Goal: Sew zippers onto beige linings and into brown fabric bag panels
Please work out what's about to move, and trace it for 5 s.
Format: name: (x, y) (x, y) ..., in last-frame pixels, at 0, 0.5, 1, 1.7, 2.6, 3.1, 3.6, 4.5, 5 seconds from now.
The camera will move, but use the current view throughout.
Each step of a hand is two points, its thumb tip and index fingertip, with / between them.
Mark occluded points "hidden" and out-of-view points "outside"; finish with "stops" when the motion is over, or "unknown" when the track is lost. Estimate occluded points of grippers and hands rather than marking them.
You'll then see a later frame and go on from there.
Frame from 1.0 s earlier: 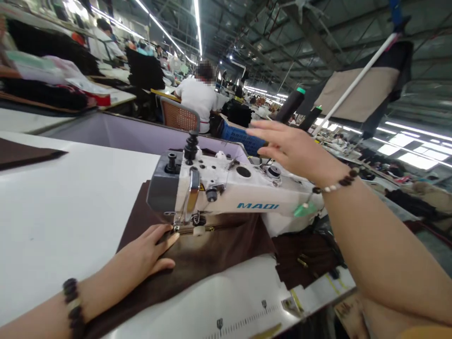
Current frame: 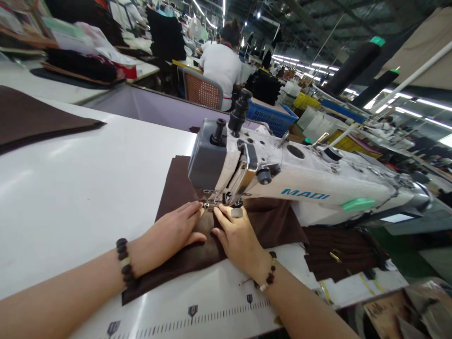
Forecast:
brown fabric bag panel with zipper: (212, 235) (212, 238) (211, 237) (212, 239) (214, 233) (216, 233) (214, 273) (209, 272) (211, 271)
left hand: (208, 235)/(204, 213) (206, 239)/(202, 216) (209, 237)/(206, 219) (206, 237)/(208, 217) (207, 232)/(200, 220) (207, 229)/(208, 214) (201, 231)/(202, 225) (193, 262)/(205, 227) (195, 257)/(206, 230)
right hand: (216, 226)/(213, 210) (217, 228)/(210, 211) (217, 227)/(209, 209) (216, 226)/(209, 210) (215, 220)/(209, 211) (222, 217)/(223, 208) (219, 232)/(211, 218) (210, 238)/(206, 217) (217, 233)/(204, 224)

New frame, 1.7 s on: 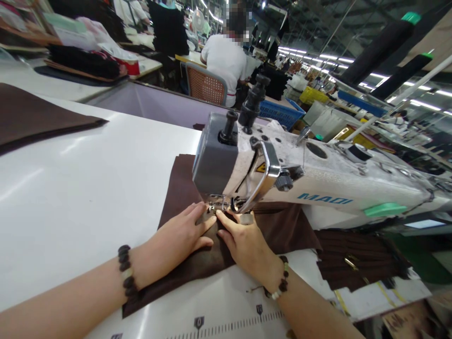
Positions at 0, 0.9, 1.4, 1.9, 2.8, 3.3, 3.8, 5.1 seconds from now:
brown fabric bag panel with zipper: (219, 243) (220, 237) (222, 236) (222, 281) (216, 280) (218, 279) (225, 305) outside
left hand: (212, 240)/(214, 219) (213, 235)/(206, 222) (213, 232)/(214, 216) (207, 236)/(208, 229) (199, 268)/(211, 231) (201, 263)/(212, 234) unknown
right hand: (223, 230)/(215, 212) (222, 223)/(215, 213) (229, 220)/(230, 210) (227, 237)/(218, 222) (217, 242)/(212, 220) (225, 237)/(211, 228) (234, 251)/(222, 260) outside

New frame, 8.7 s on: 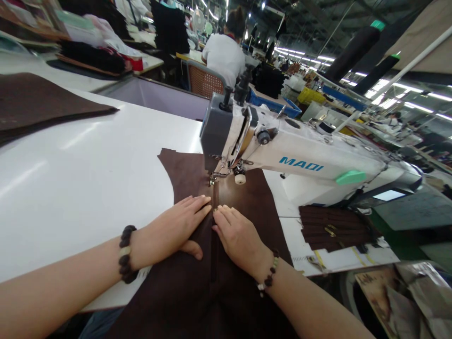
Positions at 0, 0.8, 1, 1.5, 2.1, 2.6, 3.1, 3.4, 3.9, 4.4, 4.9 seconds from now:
brown fabric bag panel with zipper: (214, 252) (214, 245) (215, 241) (215, 241) (215, 234) (217, 235) (216, 229) (216, 227) (216, 217) (216, 214) (217, 205)
left hand: (198, 258)/(212, 210) (199, 244)/(212, 203) (201, 234)/(213, 197) (208, 254)/(215, 230) (206, 226)/(216, 210) (207, 241)/(215, 221) (205, 249)/(215, 225) (206, 243)/(215, 222) (207, 226)/(214, 209) (206, 222)/(216, 206) (207, 207)/(216, 193)
right hand: (216, 224)/(212, 215) (218, 222)/(214, 206) (217, 216)/(214, 200) (218, 211)/(215, 195) (216, 191)/(214, 184) (220, 217)/(216, 199) (220, 219)/(215, 202) (223, 215)/(215, 199) (225, 201)/(216, 193) (222, 203)/(216, 190) (221, 194)/(217, 190)

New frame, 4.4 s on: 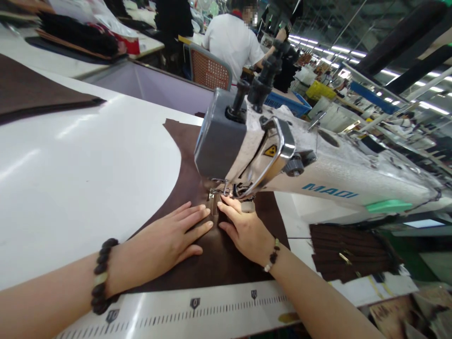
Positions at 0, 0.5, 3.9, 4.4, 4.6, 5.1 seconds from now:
brown fabric bag panel with zipper: (215, 222) (216, 211) (226, 222) (226, 222) (226, 222) (228, 228)
left hand: (203, 247)/(215, 226) (205, 228)/(216, 210) unknown
right hand: (223, 222)/(217, 205) (222, 209)/(217, 203) unknown

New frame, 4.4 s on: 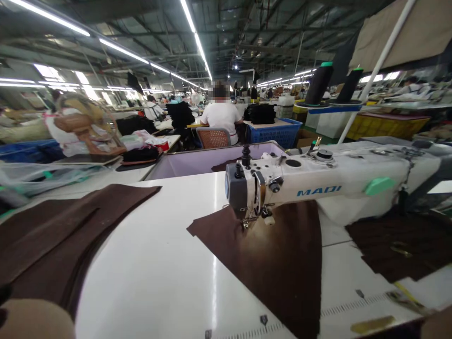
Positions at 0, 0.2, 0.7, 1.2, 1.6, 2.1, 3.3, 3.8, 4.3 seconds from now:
brown fabric bag panel with zipper: (268, 250) (268, 250) (275, 253) (273, 278) (276, 279) (280, 284) (280, 279) (268, 267) (225, 287)

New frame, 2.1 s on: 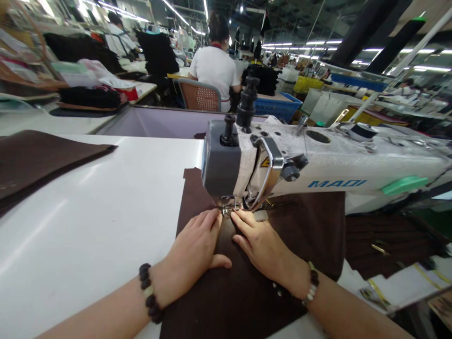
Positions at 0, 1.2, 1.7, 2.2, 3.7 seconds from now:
brown fabric bag panel with zipper: (247, 268) (248, 263) (238, 251) (187, 269) (139, 305)
left hand: (231, 265)/(223, 221) (226, 255)/(219, 219) (225, 262)/(222, 215) unknown
right hand: (237, 235)/(229, 215) (234, 229)/(229, 213) (252, 216)/(248, 206) (277, 240)/(282, 219) outside

